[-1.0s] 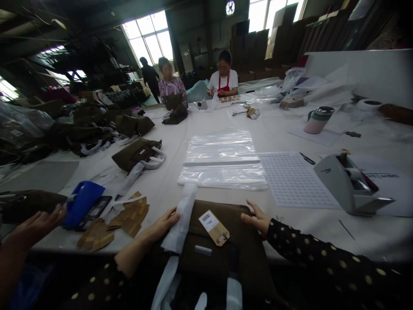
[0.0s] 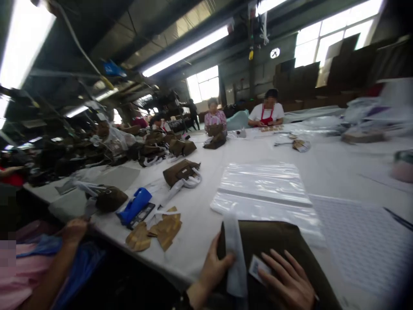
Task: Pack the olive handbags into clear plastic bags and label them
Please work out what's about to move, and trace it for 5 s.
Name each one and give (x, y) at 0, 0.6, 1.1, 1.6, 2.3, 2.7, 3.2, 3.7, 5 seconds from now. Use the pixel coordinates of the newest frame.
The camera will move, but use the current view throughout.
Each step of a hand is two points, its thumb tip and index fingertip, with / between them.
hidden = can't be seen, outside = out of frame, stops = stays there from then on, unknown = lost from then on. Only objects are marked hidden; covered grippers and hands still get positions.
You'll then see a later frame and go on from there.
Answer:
olive handbag with wrapped handles: (268, 263) (262, 258) (270, 290) (270, 282) (264, 274) (264, 265) stops
clear plastic bag: (265, 196) (265, 196) (265, 196) (265, 196) (265, 196) (261, 192) (260, 192) (256, 189) (265, 253)
left hand: (233, 258)/(221, 234) (240, 238)/(232, 217) (248, 263)/(247, 236) (271, 259)/(267, 232) (257, 237)/(262, 224) (246, 203)/(244, 200) (247, 198)/(245, 196) (243, 192)/(237, 191) (216, 231)/(220, 226)

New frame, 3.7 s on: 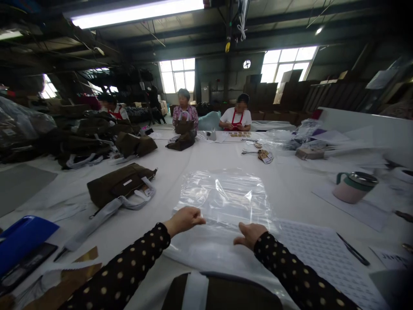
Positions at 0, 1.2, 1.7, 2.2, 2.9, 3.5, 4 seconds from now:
olive handbag with wrapped handles: (223, 294) (223, 294) (223, 294) (222, 298) (217, 285) outside outside
clear plastic bag: (221, 215) outside outside (235, 301) (222, 274) (218, 293) (200, 280)
left hand: (203, 224)/(196, 222) outside/(160, 294) unknown

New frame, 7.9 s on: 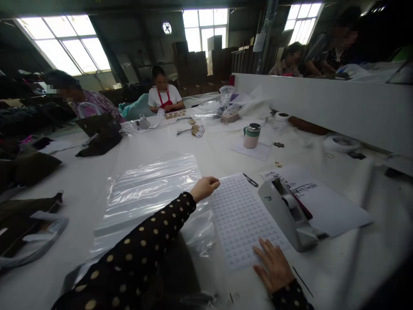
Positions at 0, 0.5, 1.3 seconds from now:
left hand: (220, 184)/(220, 184) (229, 182)/(228, 178) (241, 178)/(243, 172)
right hand: (257, 263)/(255, 248) (260, 256)/(256, 244) (243, 177)/(243, 180)

